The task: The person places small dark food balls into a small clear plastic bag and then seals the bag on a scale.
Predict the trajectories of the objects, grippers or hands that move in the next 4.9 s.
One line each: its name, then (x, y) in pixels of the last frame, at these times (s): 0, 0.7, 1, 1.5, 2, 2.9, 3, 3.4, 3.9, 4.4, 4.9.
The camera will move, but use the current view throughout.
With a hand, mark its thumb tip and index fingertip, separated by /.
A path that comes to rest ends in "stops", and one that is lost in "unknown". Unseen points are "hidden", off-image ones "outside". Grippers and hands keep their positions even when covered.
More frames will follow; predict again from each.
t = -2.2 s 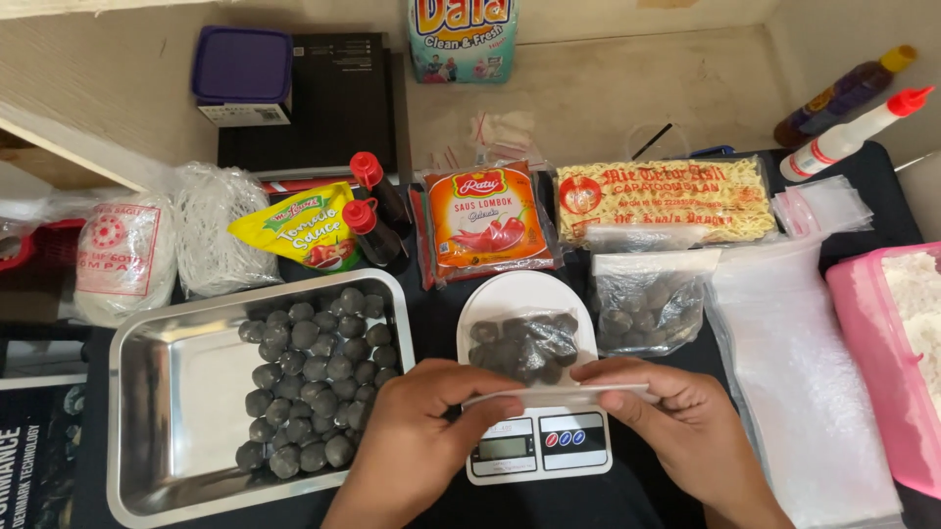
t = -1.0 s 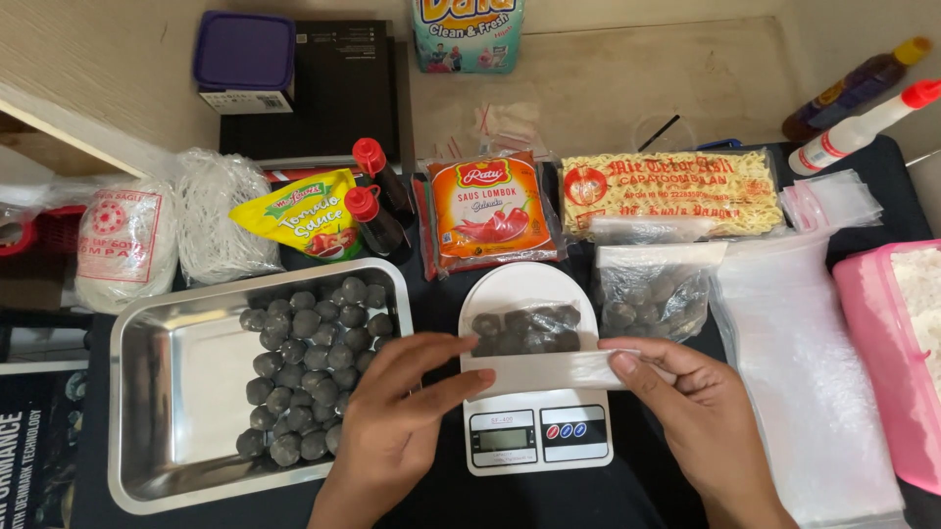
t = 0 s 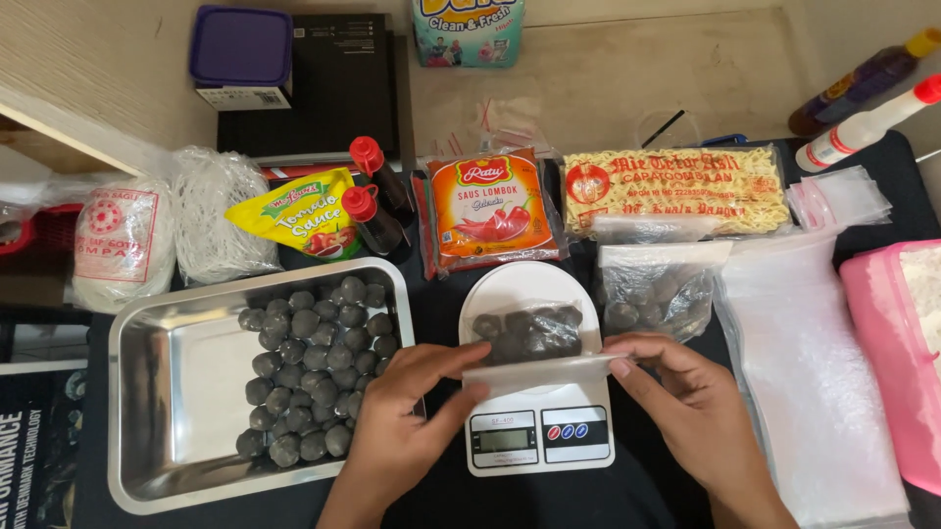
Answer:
left hand: (483, 388)/(487, 349) (471, 375)/(474, 347) (500, 395)/(499, 344) (508, 389)/(525, 390) (496, 400)/(492, 369) (473, 382)/(473, 355) (474, 384)/(475, 356) (479, 385)/(479, 353) (485, 371)/(485, 372) (485, 391)/(483, 393) (470, 378)/(473, 374)
right hand: (617, 367)/(608, 358) (601, 370)/(574, 349) (597, 368)/(570, 363) (604, 381)/(572, 376) (606, 370)/(580, 367) (610, 365)/(583, 352) (597, 379)/(578, 350) (597, 361)/(572, 354) (598, 363)/(592, 309) (560, 401)/(561, 395) (602, 379)/(600, 369)

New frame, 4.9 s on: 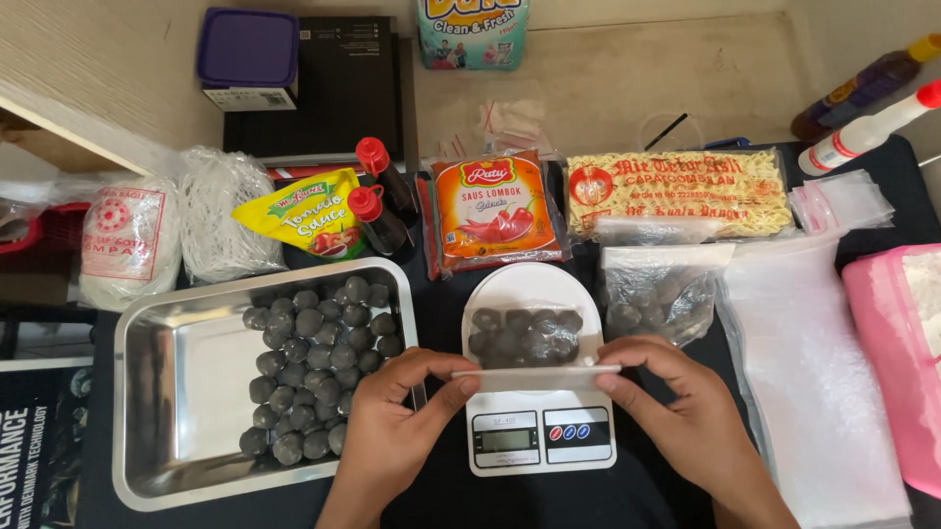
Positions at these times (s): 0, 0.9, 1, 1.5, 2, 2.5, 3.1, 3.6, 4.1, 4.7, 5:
left hand: (473, 378)/(475, 374) (473, 400)/(460, 405) (473, 403)/(471, 406) (494, 421)/(488, 386) (480, 393)/(488, 386) (478, 382)/(481, 381) (469, 381)/(477, 374) (532, 389)/(556, 385) (471, 402)/(482, 401) (473, 409)/(466, 405) (471, 406)/(480, 407)
right hand: (604, 380)/(602, 371) (618, 375)/(626, 355) (618, 378)/(639, 378) (611, 408)/(601, 375) (607, 387)/(593, 378) (581, 393)/(576, 364) (583, 386)/(569, 371) (586, 400)/(567, 388) (597, 402)/(581, 393) (601, 404)/(598, 369) (599, 402)/(602, 362)

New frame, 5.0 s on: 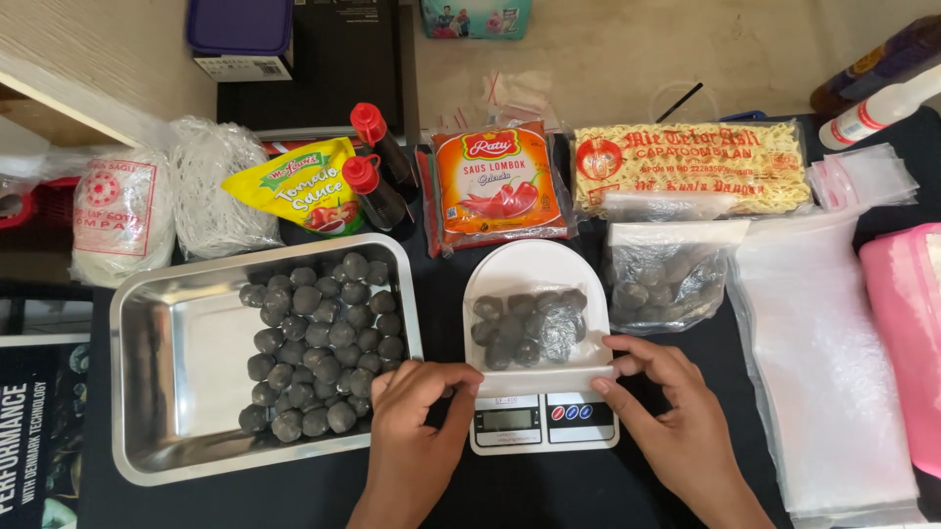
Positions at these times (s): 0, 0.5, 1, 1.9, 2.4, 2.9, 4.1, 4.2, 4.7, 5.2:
clear plastic bag of dark food balls: (534, 335) (533, 336) (533, 333) (546, 323) (547, 343) (568, 372) (544, 342) stops
left hand: (472, 385)/(481, 386) (465, 392)/(471, 392) (479, 405)/(488, 365) (505, 318)/(508, 310) (493, 326)/(497, 321) (566, 382)/(560, 364) (494, 330)/(503, 324) (494, 331)/(507, 324) (499, 328)/(495, 317) (506, 342)/(498, 306)
right hand: (603, 382)/(607, 341) (595, 388)/(607, 388) (601, 386)/(596, 370) (603, 312)/(600, 287) (613, 315)/(600, 308) (603, 363)/(590, 350) (619, 319)/(600, 310) (619, 322)/(597, 317) (618, 310)/(597, 308) (626, 307)/(606, 306)

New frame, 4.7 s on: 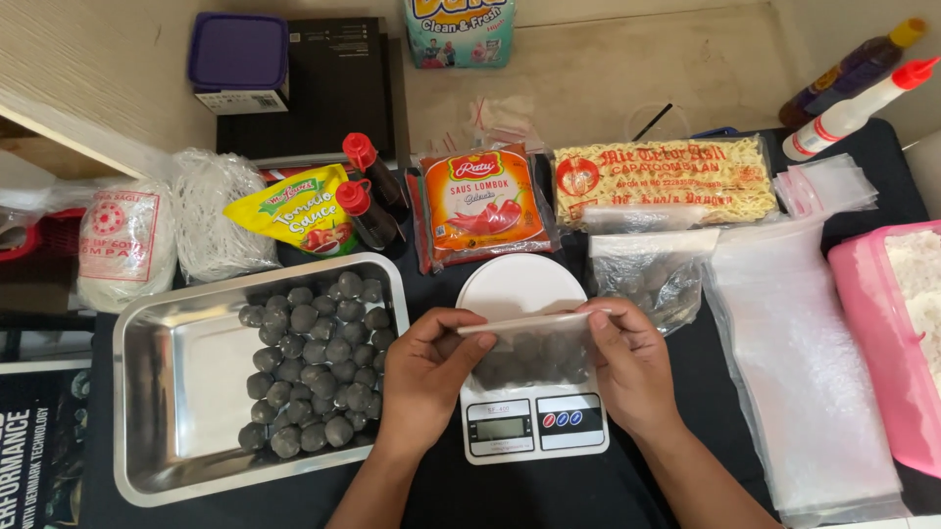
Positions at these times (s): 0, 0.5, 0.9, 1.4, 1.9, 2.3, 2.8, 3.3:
clear plastic bag of dark food balls: (531, 351) (534, 348) (536, 350) (551, 346) (675, 353) (660, 329) (656, 324) (646, 330)
left hand: (488, 336)/(484, 326) (495, 350)/(486, 315) (488, 338)/(493, 333) (494, 341)/(500, 340) (628, 330)/(633, 331) (613, 298)/(616, 296) (608, 290)/(611, 281) (571, 290)/(577, 272)
right hand: (600, 315)/(580, 315) (606, 312)/(588, 312) (605, 314)/(586, 312) (621, 328)/(608, 321) (754, 318)/(734, 314) (735, 284)/(714, 279) (723, 274)/(710, 266) (693, 271)/(695, 256)

